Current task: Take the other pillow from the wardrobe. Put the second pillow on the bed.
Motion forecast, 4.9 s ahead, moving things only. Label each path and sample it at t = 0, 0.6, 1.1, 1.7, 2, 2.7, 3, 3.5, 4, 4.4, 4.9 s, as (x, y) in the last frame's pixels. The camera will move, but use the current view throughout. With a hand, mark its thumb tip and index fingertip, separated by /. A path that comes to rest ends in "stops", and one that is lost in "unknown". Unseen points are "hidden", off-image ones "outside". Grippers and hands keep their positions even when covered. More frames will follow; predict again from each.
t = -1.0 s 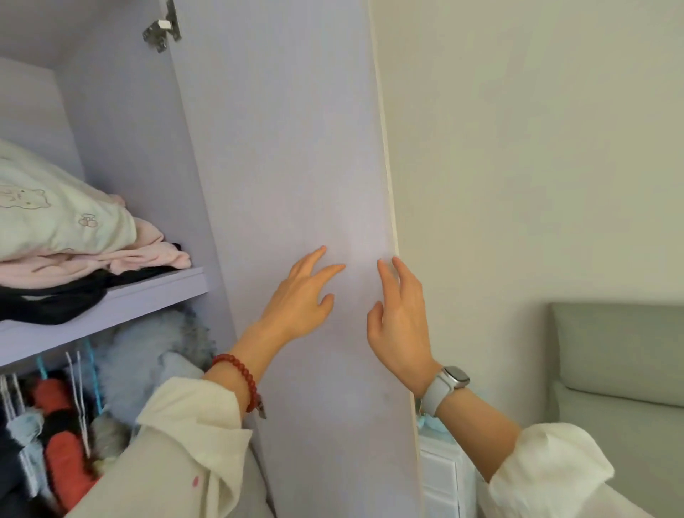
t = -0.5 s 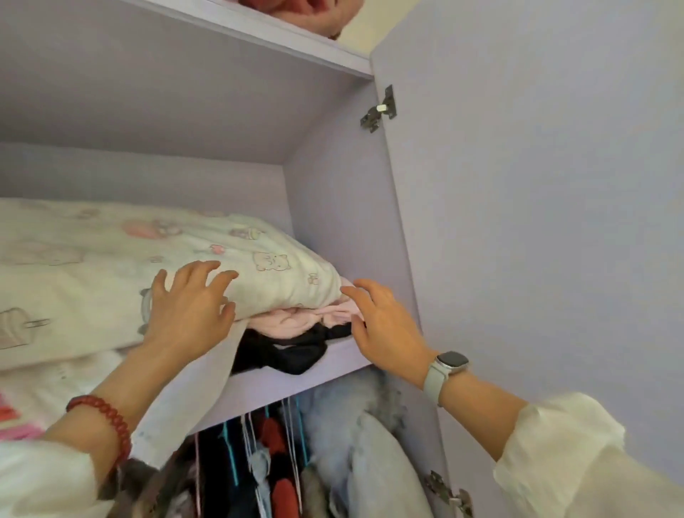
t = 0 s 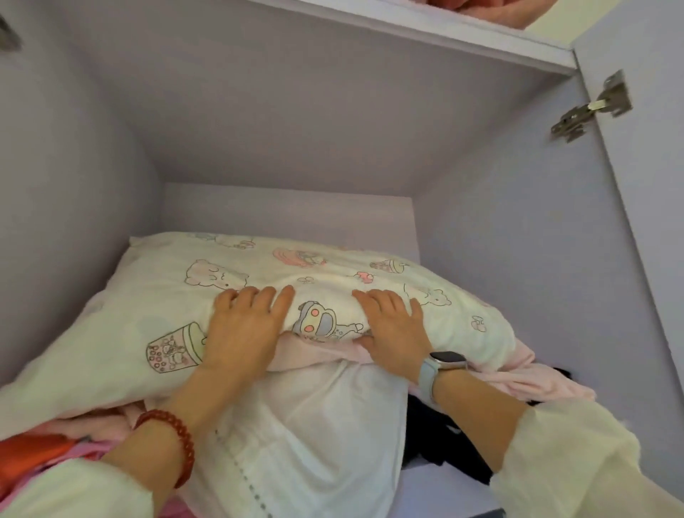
white and pink cartoon-print pillow: (294, 294) (431, 224) hidden hidden hidden hidden hidden hidden hidden hidden hidden
left hand: (255, 347)/(272, 301) (315, 171)/(325, 163) unknown
right hand: (358, 332)/(356, 286) (508, 170)/(484, 172) unknown

